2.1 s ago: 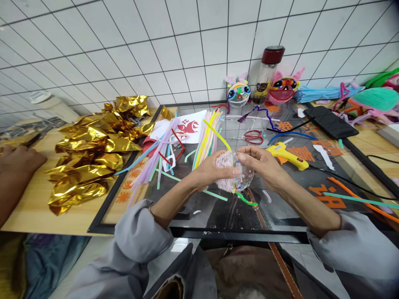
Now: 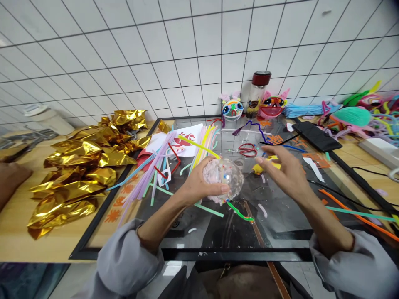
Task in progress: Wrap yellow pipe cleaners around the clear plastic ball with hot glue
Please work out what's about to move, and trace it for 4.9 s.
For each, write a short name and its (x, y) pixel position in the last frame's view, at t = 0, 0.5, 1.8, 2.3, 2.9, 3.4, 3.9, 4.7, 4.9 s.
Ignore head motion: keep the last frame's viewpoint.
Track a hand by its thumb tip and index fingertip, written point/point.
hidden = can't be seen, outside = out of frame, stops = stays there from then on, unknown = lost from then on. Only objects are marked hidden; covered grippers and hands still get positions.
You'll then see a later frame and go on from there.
yellow hot glue gun: (268, 165) (265, 166) (259, 147) (258, 147) (256, 147) (256, 148) (256, 148) (257, 164) (256, 164)
left hand: (232, 190)/(222, 163) (232, 185)/(216, 157) (236, 190)/(224, 160) (236, 190)/(224, 160) (236, 189)/(220, 159) stops
right hand: (256, 160)/(257, 154) (267, 171)/(275, 170) (256, 156)/(266, 150) (255, 158)/(264, 151) (254, 157)/(264, 150) (255, 158)/(264, 150) (253, 158)/(260, 152) (256, 169)/(267, 168) (246, 169)/(250, 153)

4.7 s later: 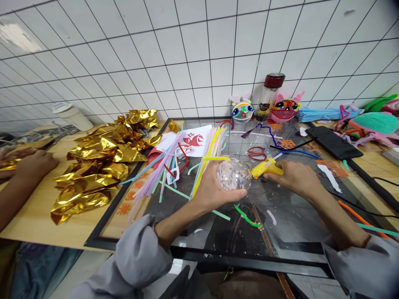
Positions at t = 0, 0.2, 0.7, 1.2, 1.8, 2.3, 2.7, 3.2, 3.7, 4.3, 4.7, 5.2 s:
yellow hot glue gun: (266, 168) (266, 168) (276, 170) stops
left hand: (244, 192)/(229, 161) (244, 192)/(229, 161) (250, 200)/(230, 162) (251, 201)/(230, 163) (250, 199)/(231, 163) (250, 201)/(231, 163) (248, 196)/(231, 163) (248, 198)/(230, 162) (244, 196)/(232, 162) (244, 184)/(241, 166) (246, 198)/(239, 168) (245, 199)/(234, 167)
right hand: (265, 173)/(276, 173) (255, 172)/(260, 157) (241, 185)/(239, 164) (241, 185)/(239, 164) (241, 183)/(239, 163) (241, 182)/(240, 163) (240, 182)/(240, 162) (240, 180)/(241, 164) (242, 183)/(239, 165) (241, 176)/(236, 171) (240, 177)/(238, 171) (240, 182)/(238, 169)

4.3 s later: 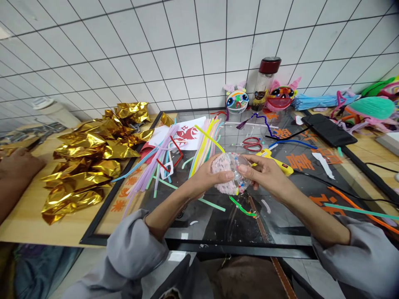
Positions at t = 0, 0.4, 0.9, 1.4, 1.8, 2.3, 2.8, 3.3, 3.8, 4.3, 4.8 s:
left hand: (238, 175)/(236, 157) (240, 189)/(234, 160) (239, 190)/(229, 159) (239, 192)/(227, 157) (239, 198)/(229, 158) (240, 203)/(229, 159) (241, 204)/(230, 158) (239, 201)/(231, 160) (241, 207)/(230, 159) (239, 203)/(232, 162) (240, 210)/(229, 160)
right hand: (235, 167)/(231, 162) (235, 168)/(232, 162) (234, 173)/(233, 160) (241, 170)/(237, 156) (237, 181)/(235, 158) (237, 185)/(236, 160) (237, 187)/(237, 161) (236, 187)/(236, 160) (236, 191)/(236, 164) stops

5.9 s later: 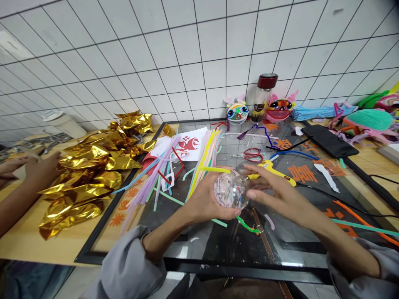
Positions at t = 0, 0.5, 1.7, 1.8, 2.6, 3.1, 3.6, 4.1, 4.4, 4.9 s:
clear plastic ball with yellow pipe cleaner: (231, 190) (224, 181) (239, 184) (239, 184) stops
yellow hot glue gun: (272, 170) (262, 171) (271, 159) (270, 159) (271, 161) stops
left hand: (239, 212)/(234, 175) (233, 198)/(221, 164) (251, 201)/(239, 167) (250, 201)/(238, 168) (250, 203)/(239, 169) stops
right hand: (249, 189)/(245, 167) (257, 180)/(273, 173) (268, 170)/(283, 170) (268, 171)/(282, 170) (268, 172)/(282, 173) stops

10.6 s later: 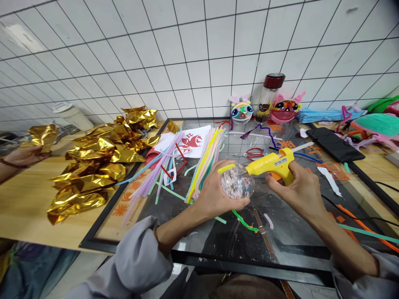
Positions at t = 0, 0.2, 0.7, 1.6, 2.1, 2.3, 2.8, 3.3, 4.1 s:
yellow hot glue gun: (273, 164) (272, 164) (273, 164) (274, 163) (271, 166) (274, 163) (274, 163) (273, 163) (267, 171)
left hand: (247, 200)/(237, 168) (248, 203)/(239, 169) (248, 203)/(239, 169) (250, 206)/(241, 172) (247, 199)/(233, 166) (251, 206)/(242, 172) (247, 203)/(237, 168) (249, 205)/(239, 170) (241, 194)/(230, 163)

